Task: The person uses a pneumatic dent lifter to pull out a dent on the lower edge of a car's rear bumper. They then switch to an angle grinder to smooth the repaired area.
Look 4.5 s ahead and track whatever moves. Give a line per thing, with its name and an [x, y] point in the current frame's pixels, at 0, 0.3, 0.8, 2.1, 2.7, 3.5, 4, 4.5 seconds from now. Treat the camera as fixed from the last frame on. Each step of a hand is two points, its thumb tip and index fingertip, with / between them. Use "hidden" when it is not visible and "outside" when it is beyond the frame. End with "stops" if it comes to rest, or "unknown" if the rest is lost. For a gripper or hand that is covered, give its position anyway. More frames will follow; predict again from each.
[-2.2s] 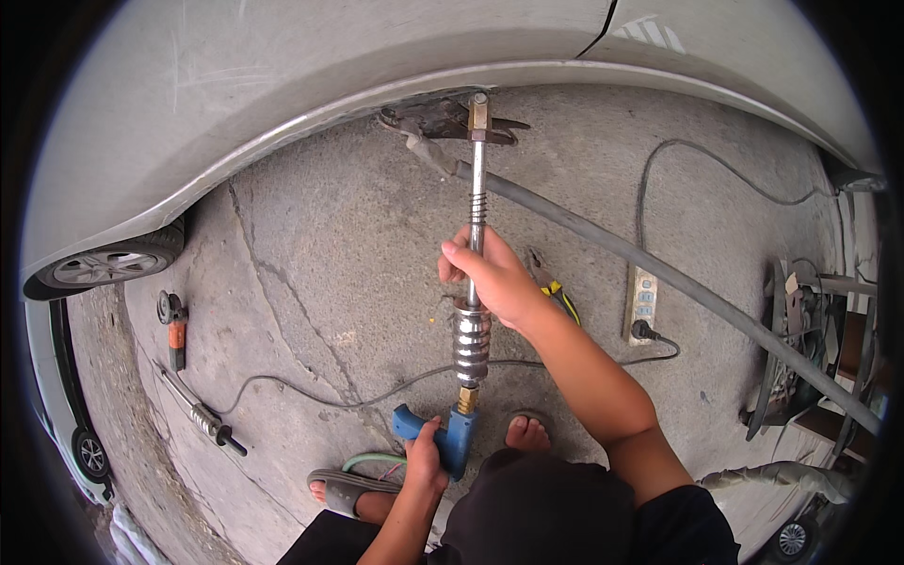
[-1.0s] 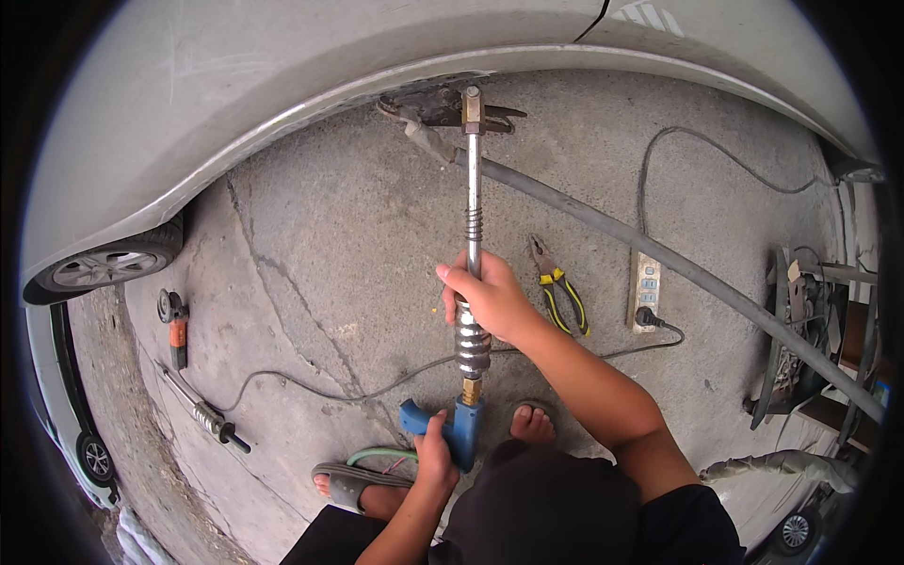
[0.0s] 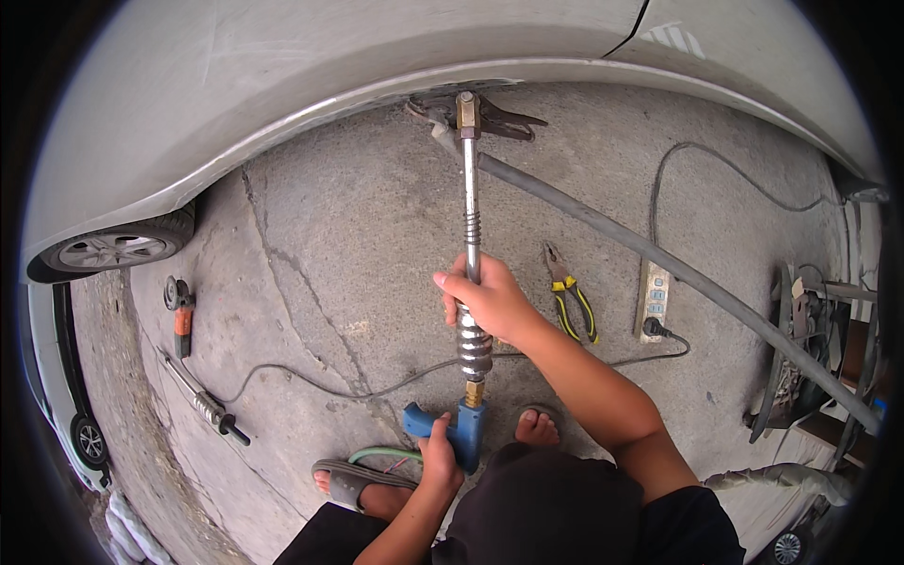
slide-hammer dent puller with blue pistol grip: [473, 302] [476, 303] [472, 292] [481, 305] [480, 301] [483, 302] [488, 294] [497, 297]
left hand: [442, 416]/[448, 421] [444, 415]/[447, 422] [433, 413]/[447, 417] [453, 421]/[457, 432] [452, 417]/[458, 428] [459, 419]/[470, 423] [461, 416]/[475, 421] [472, 419]/[482, 424]
right hand: [439, 279]/[456, 285] [440, 277]/[458, 287] [434, 228]/[450, 238] [452, 232]/[463, 264] [451, 227]/[464, 258] [441, 264]/[456, 275] [472, 189]/[479, 242] [475, 192]/[487, 244]

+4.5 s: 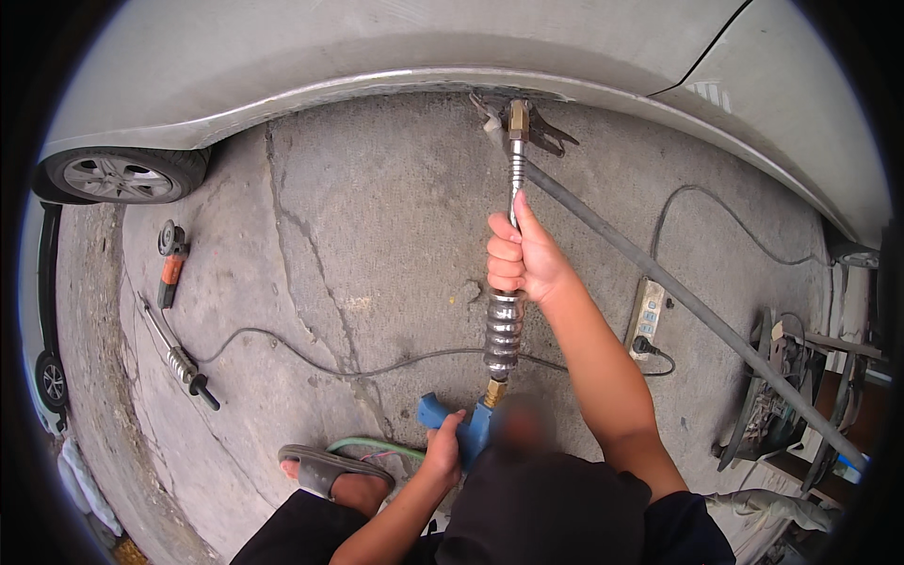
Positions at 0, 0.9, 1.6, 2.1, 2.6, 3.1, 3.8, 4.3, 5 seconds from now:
slide-hammer dent puller with blue pistol grip: [506, 294] [440, 346] [421, 322] [326, 319] [289, 293] [271, 279] [275, 263] [276, 265] [275, 273]
left hand: [457, 413]/[463, 421] [331, 387]/[325, 394] [336, 378]/[317, 393] [249, 379]/[231, 389] [265, 388]/[260, 398] [263, 379]/[264, 389] [262, 379]/[264, 391] [271, 381]/[275, 392] [275, 383]/[281, 396]
right hand: [513, 189]/[515, 238] [448, 330]/[450, 326] [419, 310]/[426, 284] [326, 300]/[319, 290] [253, 249]/[261, 259] [230, 225]/[238, 242] [226, 243]/[234, 248] [232, 205]/[242, 243] [228, 227]/[235, 248]

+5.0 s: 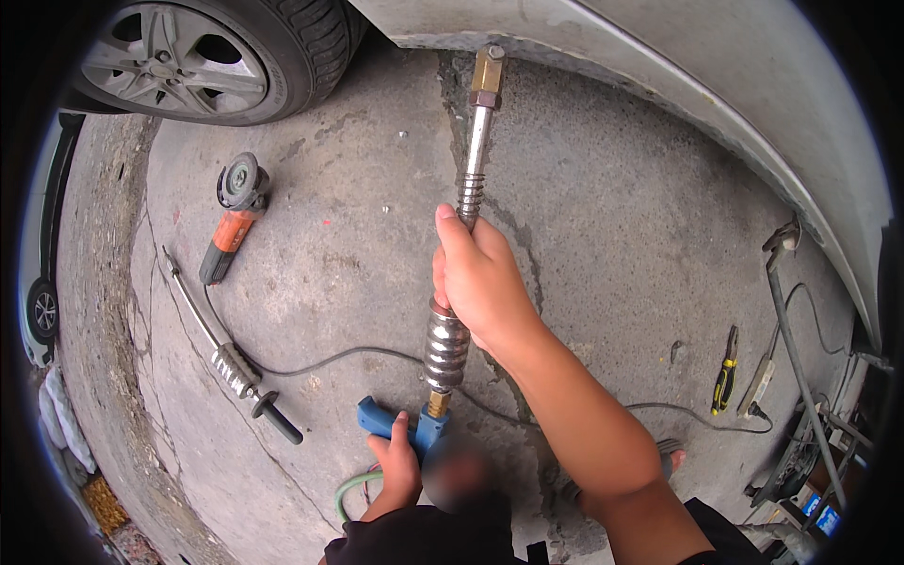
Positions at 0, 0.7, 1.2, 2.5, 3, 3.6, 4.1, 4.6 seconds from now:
slide-hammer dent puller with blue pistol grip: [456, 282] [449, 275] [452, 279] [479, 283] [472, 281] [476, 286] [502, 291] [504, 290]
left hand: [398, 415]/[393, 423] [393, 409]/[390, 418] [393, 412]/[391, 418] [408, 411]/[399, 418] [385, 407]/[390, 412] [393, 411]/[398, 415] [420, 411]/[410, 421] [423, 409]/[414, 417]
right hand: [441, 210]/[448, 250] [408, 239]/[425, 255] [454, 175]/[458, 237] [481, 200]/[483, 242] [439, 240]/[451, 261] [491, 188]/[502, 255] [511, 219]/[496, 264] [516, 216]/[500, 262]

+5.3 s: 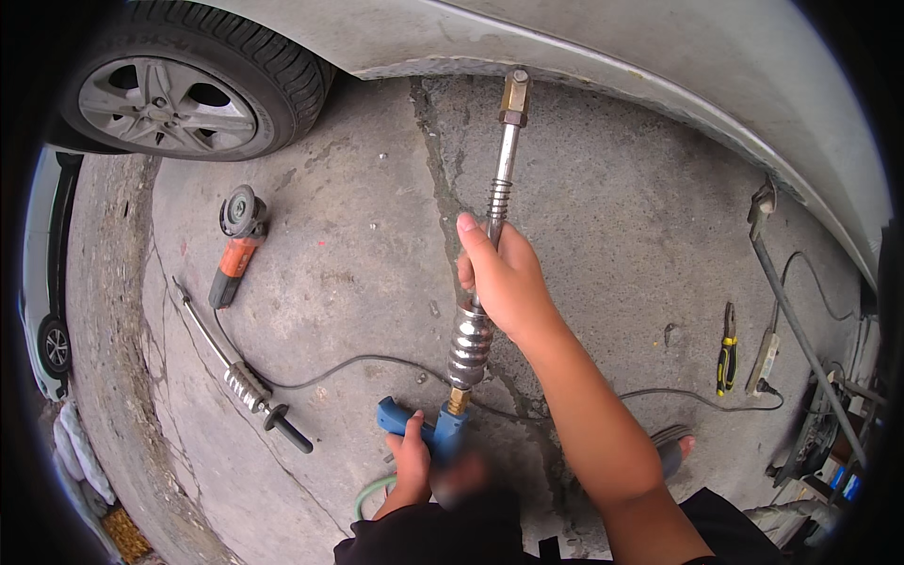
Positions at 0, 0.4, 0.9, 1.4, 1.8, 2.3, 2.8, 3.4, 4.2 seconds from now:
right hand: [462, 228]/[470, 260] [458, 266]/[461, 287] [459, 264]/[461, 282] [455, 265]/[463, 286] [444, 260]/[464, 267] [470, 194]/[495, 241] [475, 226]/[500, 249] [478, 219]/[492, 242] [465, 252]/[472, 271]

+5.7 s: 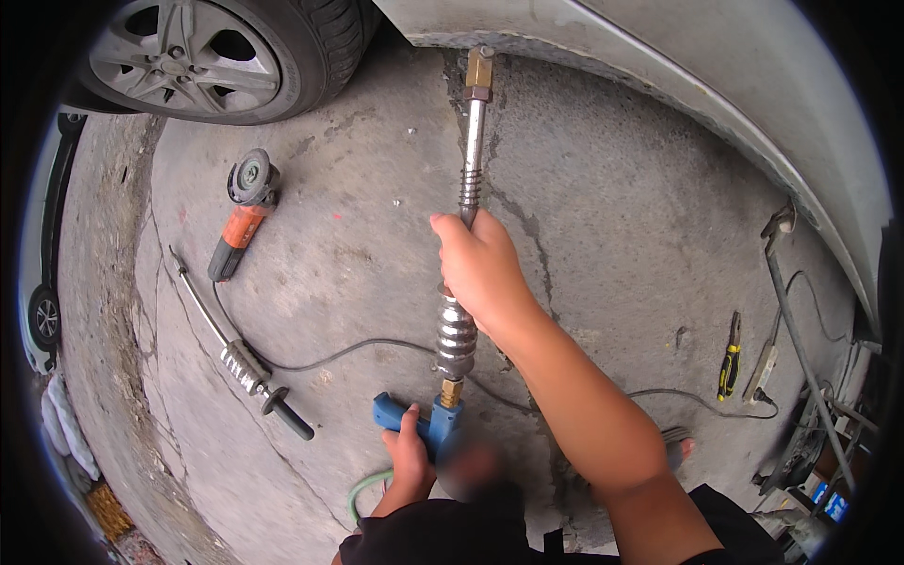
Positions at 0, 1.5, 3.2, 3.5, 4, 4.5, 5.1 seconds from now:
slide-hammer dent puller with blue pistol grip: [462, 274] [471, 273] [451, 268] [457, 275] [462, 270] [443, 266] [446, 274]
right hand: [437, 219]/[448, 238] [451, 176]/[474, 219] [419, 213]/[427, 240] [429, 159]/[460, 208] [422, 189]/[460, 214] [413, 184]/[435, 208] [418, 210]/[432, 225]

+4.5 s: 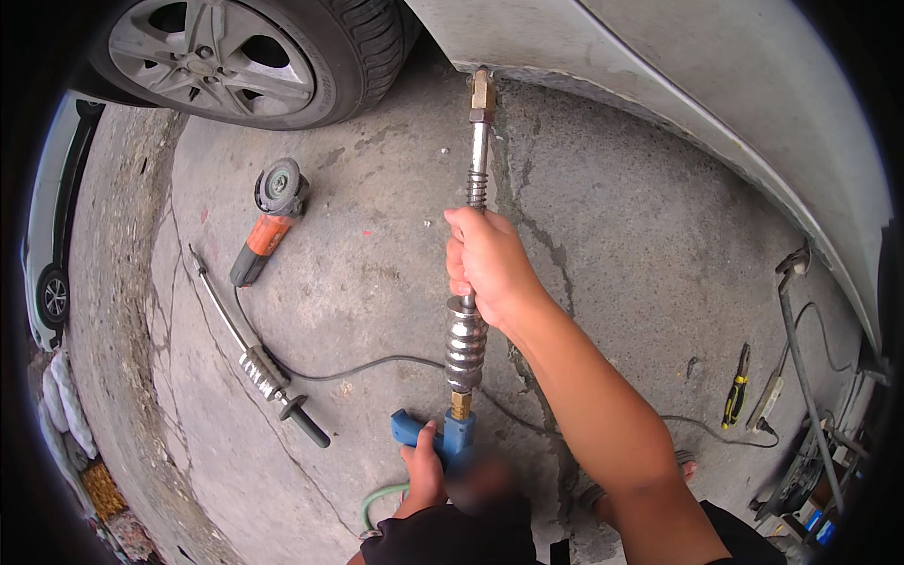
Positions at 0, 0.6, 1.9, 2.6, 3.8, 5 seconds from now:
slide-hammer dent puller with blue pistol grip: [469, 290] [472, 297] [474, 292] [478, 295] [430, 339] [472, 358]
left hand: [428, 425]/[431, 431] [426, 426]/[425, 430] [410, 414]/[399, 417] [402, 409]/[402, 414] [364, 425]/[360, 433] [395, 419]/[374, 384]
right hand: [448, 213]/[470, 240] [451, 238]/[464, 253] [480, 269]/[476, 266] [452, 299]/[454, 306] [458, 299]/[471, 309] [764, 270]/[777, 249]

